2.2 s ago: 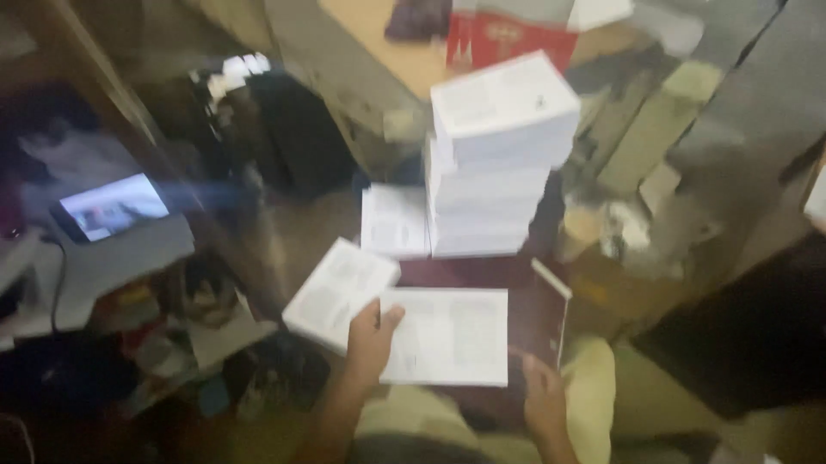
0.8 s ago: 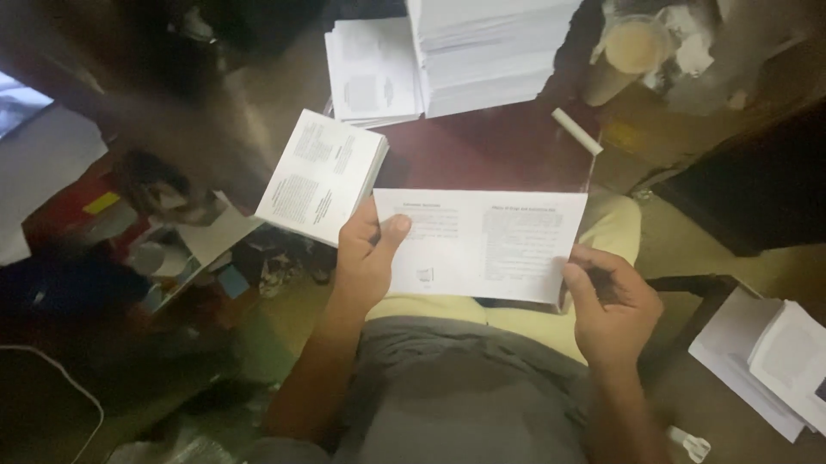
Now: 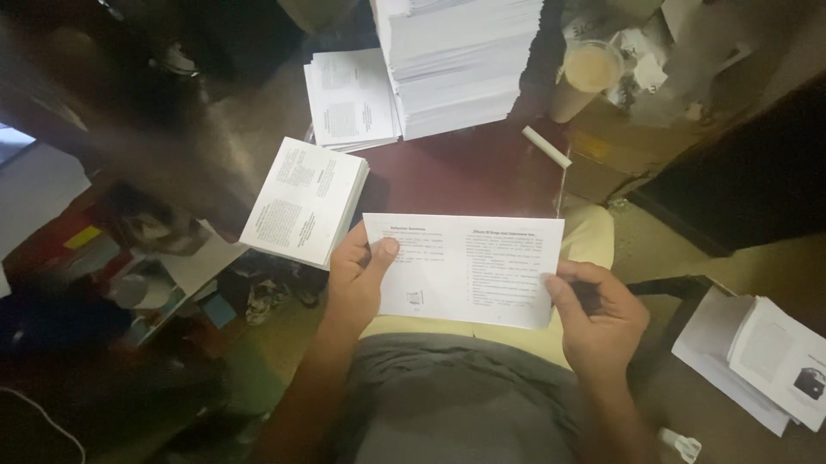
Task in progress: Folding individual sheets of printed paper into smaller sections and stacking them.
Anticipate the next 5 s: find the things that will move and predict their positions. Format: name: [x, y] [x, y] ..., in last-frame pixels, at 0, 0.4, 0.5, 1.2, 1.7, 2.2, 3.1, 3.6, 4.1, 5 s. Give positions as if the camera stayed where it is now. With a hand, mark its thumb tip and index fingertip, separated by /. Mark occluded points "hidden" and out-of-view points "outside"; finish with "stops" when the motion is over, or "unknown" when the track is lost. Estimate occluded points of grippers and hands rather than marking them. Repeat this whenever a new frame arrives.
folded printed sheet with text and small picture: [465, 269] [469, 275] [473, 274] [478, 269] [515, 252] outside [784, 367] [789, 357] [797, 347] [772, 355]
folded printed sheet with text columns: [302, 202] [302, 202] [302, 202] [302, 202] [302, 202] [302, 202] [302, 202] [302, 202] [296, 192] [458, 243]
left hand: [396, 240]/[405, 224] [405, 235]/[413, 219] [412, 233]/[418, 220] [436, 243]/[419, 235] [470, 267]/[470, 244] [414, 234]/[412, 218] [364, 220]/[365, 200] unknown
right hand: [553, 279]/[558, 269] [555, 284]/[558, 274] [549, 285]/[551, 274] [555, 258]/[534, 273] [539, 301]/[530, 290] [813, 407]/[815, 407] [759, 412]/[793, 390] [767, 400]/outside [745, 361]/outside [521, 234]/[516, 238]

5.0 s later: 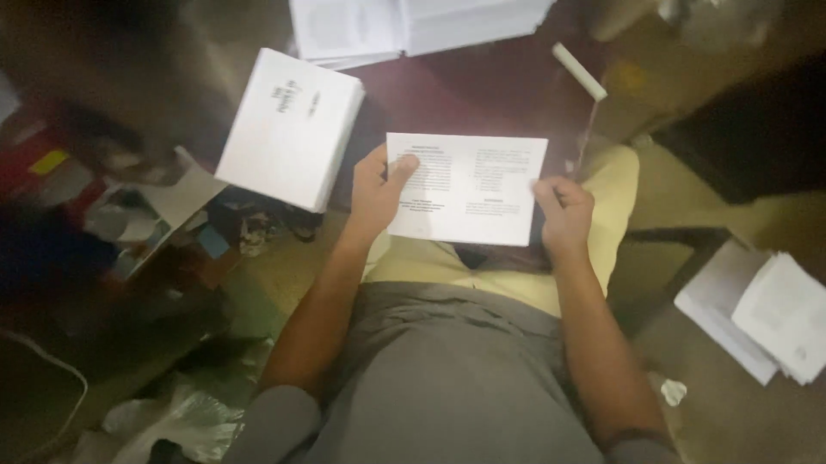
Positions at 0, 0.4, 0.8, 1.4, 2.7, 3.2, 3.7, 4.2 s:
folded printed sheet with text columns: [463, 188] [472, 181] [468, 176] [469, 178] [491, 198] [487, 222] [473, 229] [471, 246]
left hand: [420, 155]/[414, 156] [425, 152]/[422, 157] [423, 146]/[424, 150] [420, 147]/[423, 150] [413, 174]/[421, 140] [424, 200]/[429, 179] [422, 227]/[427, 195] [414, 273]/[439, 186]
right hand: [535, 180]/[529, 184] [537, 183]/[536, 198] [539, 180]/[537, 196] [536, 179]/[533, 195] [554, 182]/[551, 202] [548, 192]/[546, 202] [539, 198]/[535, 203] [524, 201]/[511, 211]

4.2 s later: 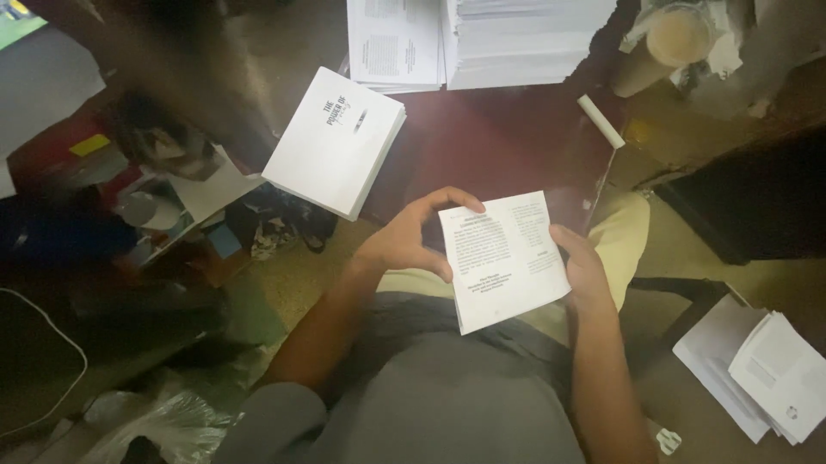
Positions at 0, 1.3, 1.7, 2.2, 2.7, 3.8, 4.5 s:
folded printed sheet with text columns: [505, 260] [488, 213] [485, 263] [513, 271] [515, 267] [769, 308] [807, 381]
left hand: [450, 279]/[478, 203] [447, 173]/[444, 174] [435, 222]/[443, 213] [450, 244]/[474, 250] [453, 239]/[472, 216] [480, 214]/[485, 192] [459, 215]/[462, 194]
right hand: [547, 229]/[534, 237] [549, 266]/[554, 259] [571, 259]/[569, 261] [578, 245]/[581, 251] [582, 245]/[579, 248] [722, 380]/[717, 367] [772, 410]/[775, 387]

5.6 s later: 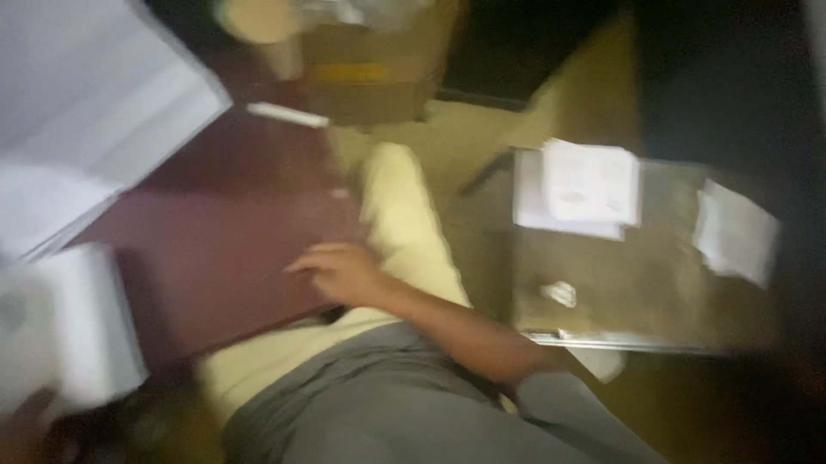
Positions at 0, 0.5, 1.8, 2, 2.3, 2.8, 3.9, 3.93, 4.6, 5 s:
printed sheet titled "The Power of Focus": hidden [190, 255] [279, 244] [277, 243] [276, 243] [282, 249] [342, 256] [344, 256] [341, 281] [320, 242]
right hand: [314, 270]/[293, 265] [292, 253]/[273, 249] [327, 255]/[325, 260] [324, 258]/[322, 263] [323, 262]/[319, 267] [342, 251]/[328, 266] [354, 227]/[347, 247] [352, 228]/[344, 247] [336, 256]/[338, 241] [301, 311]/[313, 275]

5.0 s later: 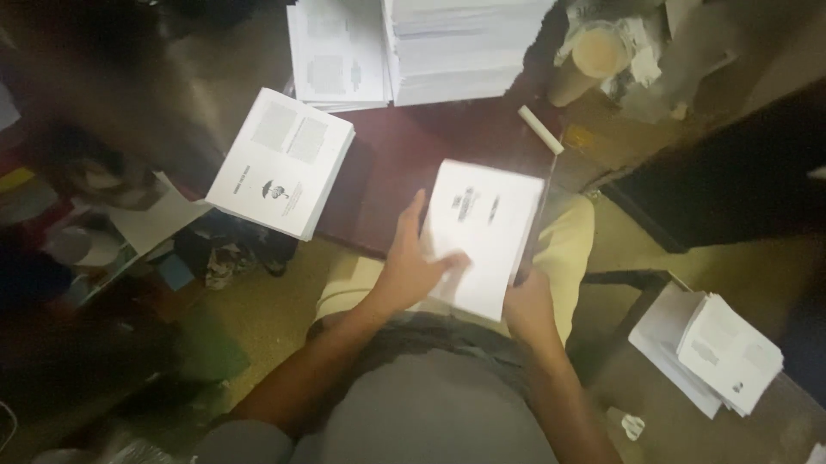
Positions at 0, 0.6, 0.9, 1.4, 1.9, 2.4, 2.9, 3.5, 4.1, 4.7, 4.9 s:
printed sheet titled "The Power of Focus": [480, 238] [492, 222] [493, 220] [451, 202] [455, 202] [485, 211] [502, 196] [490, 244] [449, 240] [462, 224] [465, 225]
left hand: [462, 259]/[421, 200] [466, 290]/[460, 213] [456, 250]/[449, 207] [390, 218]/[410, 190] [388, 221]/[405, 194] [417, 230]/[403, 220] [445, 255]/[458, 229] [454, 279]/[395, 200] [341, 192]/[337, 179] [485, 263]/[497, 216] [498, 253]/[495, 194]
right hand: [465, 280]/[482, 261] [477, 256]/[521, 224] [511, 236]/[524, 223] [510, 250]/[513, 245] [513, 254]/[518, 247] [549, 231]/[555, 221] [503, 224]/[534, 179] [496, 221]/[490, 228] [571, 316]/[561, 301] [527, 339]/[528, 340] [536, 338]/[533, 341]

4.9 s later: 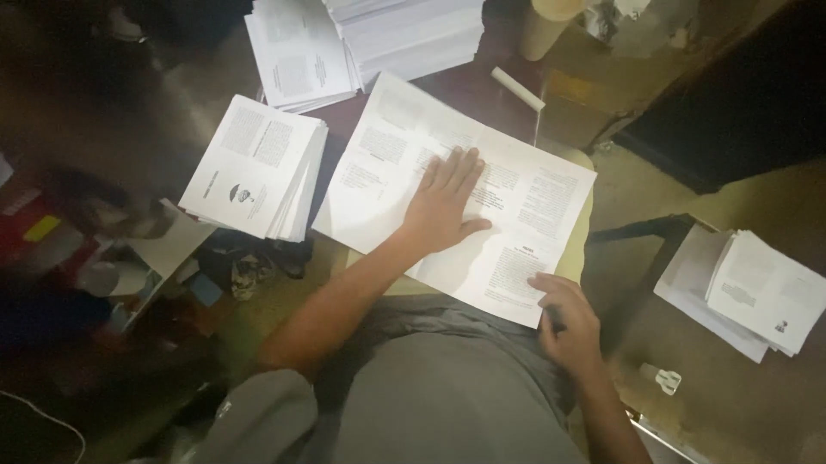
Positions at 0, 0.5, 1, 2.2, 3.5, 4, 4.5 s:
printed sheet titled "The Power of Focus": [454, 200] [465, 182] [473, 183] [484, 203] [432, 150] [439, 152] [463, 188]
left hand: [492, 223]/[481, 163] [493, 185]/[478, 126] [499, 185]/[481, 125] [511, 216]/[522, 161] [441, 192]/[453, 157] [391, 182]/[375, 152] [414, 206]/[374, 148]
right hand: [541, 303]/[538, 306] [583, 260]/[579, 251] [578, 251]/[580, 239] [546, 322]/[541, 308] [447, 184]/[435, 172] [390, 114]/[397, 111] [510, 272]/[516, 271]

